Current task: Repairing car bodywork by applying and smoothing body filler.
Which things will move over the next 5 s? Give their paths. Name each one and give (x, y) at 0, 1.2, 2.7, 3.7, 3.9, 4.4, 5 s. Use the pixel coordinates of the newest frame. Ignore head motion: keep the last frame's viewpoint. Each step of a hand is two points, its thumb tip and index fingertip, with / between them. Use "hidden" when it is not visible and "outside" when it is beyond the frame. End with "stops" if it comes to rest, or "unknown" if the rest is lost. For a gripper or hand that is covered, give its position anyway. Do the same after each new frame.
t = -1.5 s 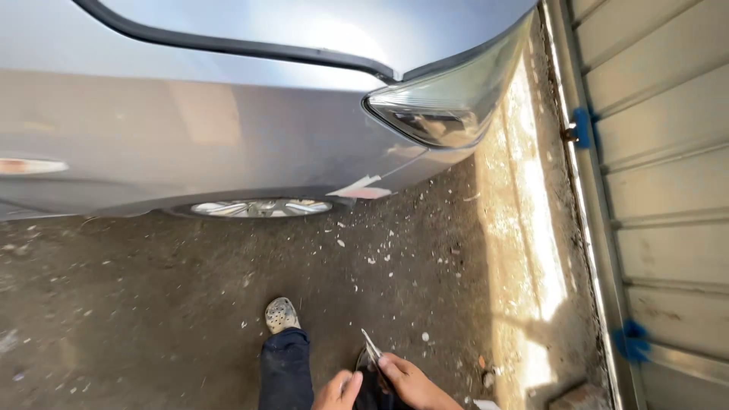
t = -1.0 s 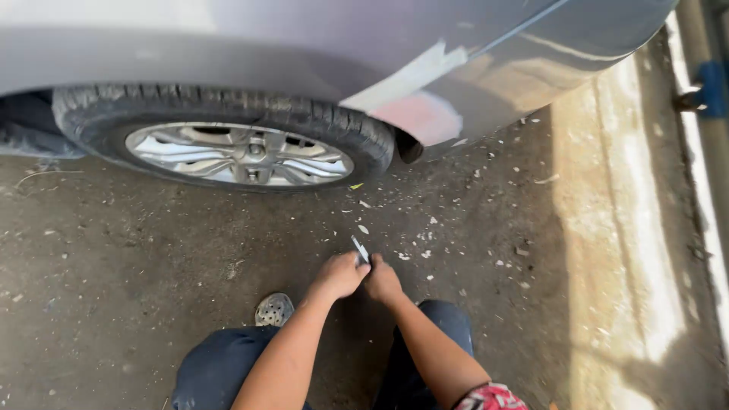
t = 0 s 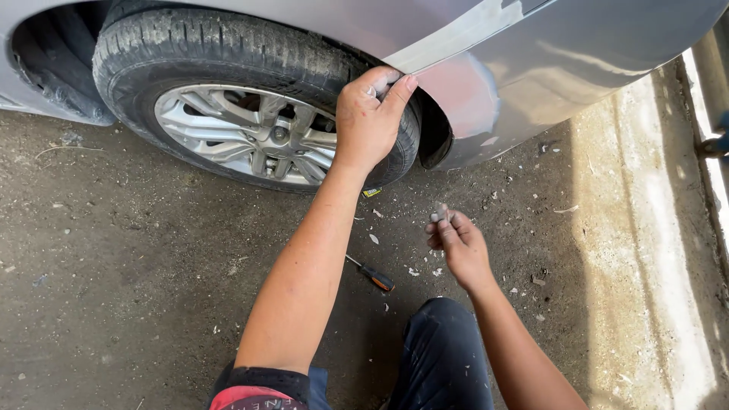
small flat gray scraper blade: (440, 214) (457, 224) hidden hidden hidden hidden (457, 224)
left hand: (414, 77)/(412, 74) (414, 70)/(415, 76) (529, 91)/(551, 82) (558, 88)/(579, 86) (527, 93)/(538, 95) (494, 46)/(491, 71) (441, 42)/(456, 36)
right hand: (441, 221)/(431, 221) (460, 233)/(447, 231) (587, 208)/(570, 201) (460, 201)/(448, 192) (491, 240)/(488, 231) (459, 233)/(458, 223) (454, 233)/(451, 225)

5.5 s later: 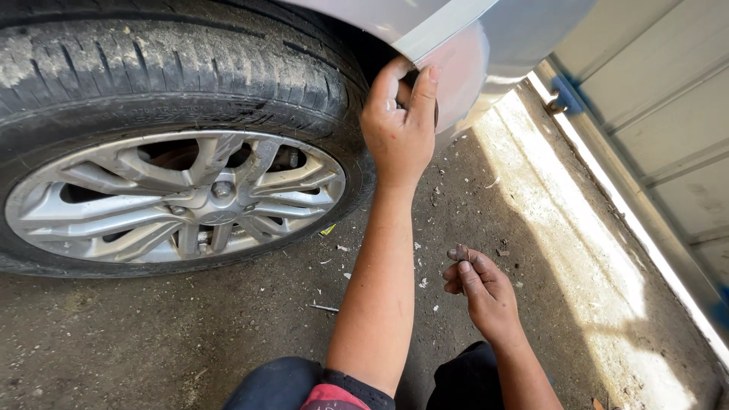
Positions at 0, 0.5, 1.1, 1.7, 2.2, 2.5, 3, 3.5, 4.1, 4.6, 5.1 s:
small flat gray scraper blade: (459, 253) (457, 250) (462, 247) hidden hidden hidden (473, 137) (439, 67) (446, 86) (431, 128) hidden
left hand: (434, 69)/(424, 58) (433, 61)/(433, 50) (444, 50)/(444, 40) (515, 46)/(523, 40) (542, 11)/(547, 4) (516, 18)/(517, 17) (423, 67)/(432, 58) (385, 70)/(396, 62) (379, 65)/(390, 57) (389, 63)/(393, 56) (428, 118)/(425, 104)
right hand: (464, 264)/(452, 256) (463, 262)/(451, 254) (468, 257)/(456, 248) (491, 256)/(485, 246) (494, 241)/(487, 226) (473, 239)/(467, 223) (479, 150)/(484, 145) (459, 76)/(467, 86) (458, 97)/(462, 101) (445, 137)/(449, 133) (413, 199)/(418, 192)

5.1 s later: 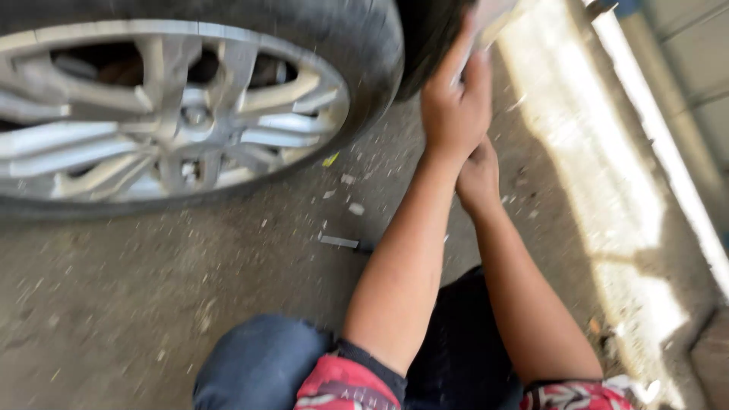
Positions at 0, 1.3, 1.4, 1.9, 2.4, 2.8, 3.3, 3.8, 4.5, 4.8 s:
black and orange screwdriver: (354, 245) (362, 251) (364, 250) (364, 247) (368, 248) (365, 251) (394, 245) (350, 227) (396, 371) outside
left hand: (476, 51)/(472, 32) outside outside outside outside outside outside outside outside outside
right hand: (442, 146)/(448, 137) (400, 260)/(403, 243) (400, 259)/(403, 242) (399, 258)/(400, 241) (401, 260)/(402, 245) (394, 263)/(396, 251) (372, 243)/(375, 236) (353, 232)/(352, 224) (412, 396)/(420, 392) outside

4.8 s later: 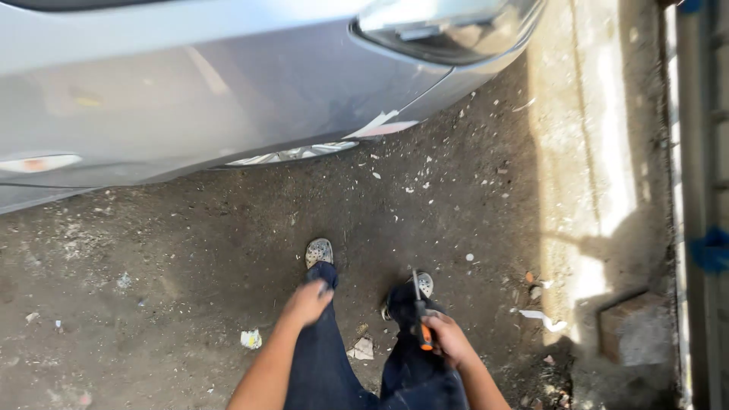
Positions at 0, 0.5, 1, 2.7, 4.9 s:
black and orange screwdriver: (421, 319) (476, 332) (497, 307) (2, 356) outside
left hand: (332, 293)/(323, 290) (336, 374)/(340, 372) outside outside outside
right hand: (425, 319)/(418, 321) (469, 340)/(474, 333) (505, 328)/(493, 318) outside/(16, 347) outside

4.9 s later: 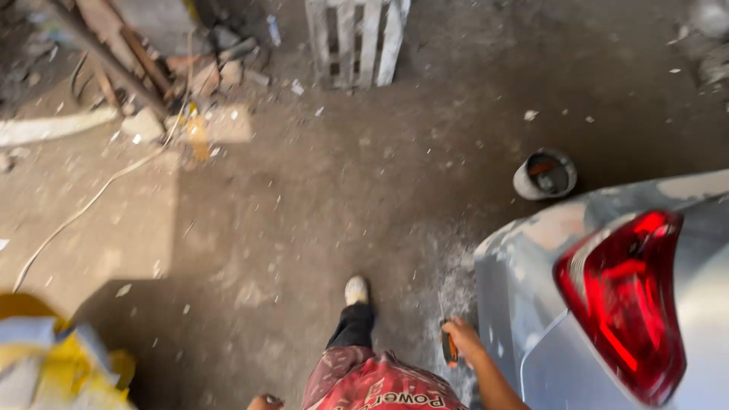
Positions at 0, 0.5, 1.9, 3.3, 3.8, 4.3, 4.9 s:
black and orange screwdriver: (448, 339) (459, 180) (595, 21) outside outside outside outside
left hand: (278, 399)/(271, 396) (355, 135)/(355, 136) (550, 14)/(545, 17) outside outside outside outside
right hand: (443, 322)/(439, 320) (457, 166)/(454, 170) (595, 12)/(587, 23) outside outside outside outside

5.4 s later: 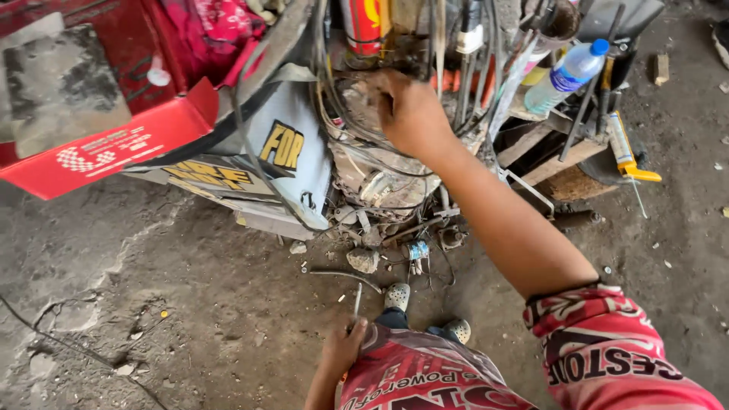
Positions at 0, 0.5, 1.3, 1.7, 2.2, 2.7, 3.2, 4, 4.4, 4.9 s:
black and orange screwdriver: (354, 317) (340, 322) (379, 297) (482, 278) (564, 299) (725, 302) outside outside outside hidden
left hand: (361, 319)/(359, 321) (350, 323)/(350, 325) (384, 305)/(378, 302) (485, 287)/(485, 273) (565, 311)/(561, 303) (724, 309)/(716, 305) outside outside outside unknown
right hand: (382, 99)/(373, 86) (375, 104)/(363, 92) (481, 301)/(485, 287) outside outside outside outside outside outside outside

